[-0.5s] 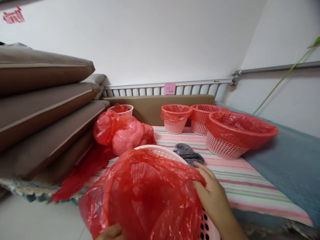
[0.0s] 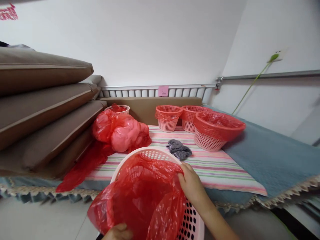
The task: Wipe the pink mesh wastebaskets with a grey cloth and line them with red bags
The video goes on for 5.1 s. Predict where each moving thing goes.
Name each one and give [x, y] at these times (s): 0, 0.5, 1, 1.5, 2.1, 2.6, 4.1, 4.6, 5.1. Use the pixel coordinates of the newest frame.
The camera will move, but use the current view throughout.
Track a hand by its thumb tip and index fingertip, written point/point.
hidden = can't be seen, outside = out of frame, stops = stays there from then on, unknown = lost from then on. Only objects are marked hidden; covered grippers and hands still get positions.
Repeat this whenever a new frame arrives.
pink mesh wastebasket: [156, 200] [160, 189] [153, 183] [156, 177] [155, 174] [153, 175] [150, 185] [151, 183] [151, 181]
red plastic liner bag: [142, 198] [147, 188] [148, 179] [153, 176] [149, 172] [147, 175] [151, 185] [151, 183] [151, 182]
right hand: [181, 171]/[176, 166] [183, 171]/[177, 161] [190, 168]/[186, 161] [171, 153]/[170, 152] [161, 154]/[156, 150] [173, 142]/[171, 139] unknown

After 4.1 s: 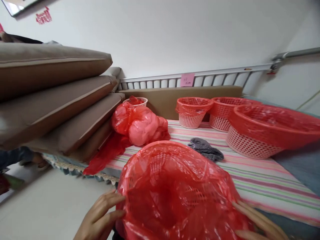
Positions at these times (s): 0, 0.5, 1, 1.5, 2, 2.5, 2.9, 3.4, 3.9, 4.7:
pink mesh wastebasket: [173, 197] [172, 194] [172, 192] [175, 174] [178, 173] [175, 172] [179, 179] [177, 187] [174, 189] [181, 187]
red plastic liner bag: [173, 193] [172, 192] [172, 190] [175, 170] [177, 164] [175, 166] [179, 178] [177, 185] [174, 187] [181, 186]

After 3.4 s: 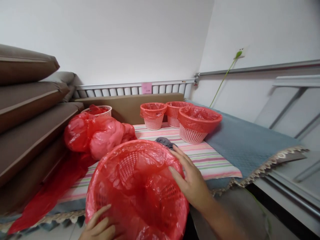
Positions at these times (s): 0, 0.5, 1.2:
right hand: [171, 166]/[168, 150] [165, 162]/[159, 145] [168, 165]/[168, 152]

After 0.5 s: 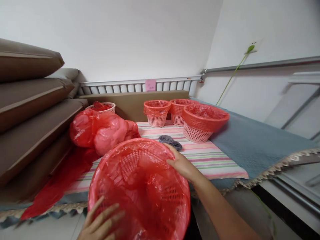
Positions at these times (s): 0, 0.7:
pink mesh wastebasket: [140, 192] [147, 188]
red plastic liner bag: [140, 190] [147, 187]
left hand: [114, 235]/[123, 218] [104, 208]/[107, 203]
right hand: [169, 160]/[163, 143] [172, 163]/[172, 150]

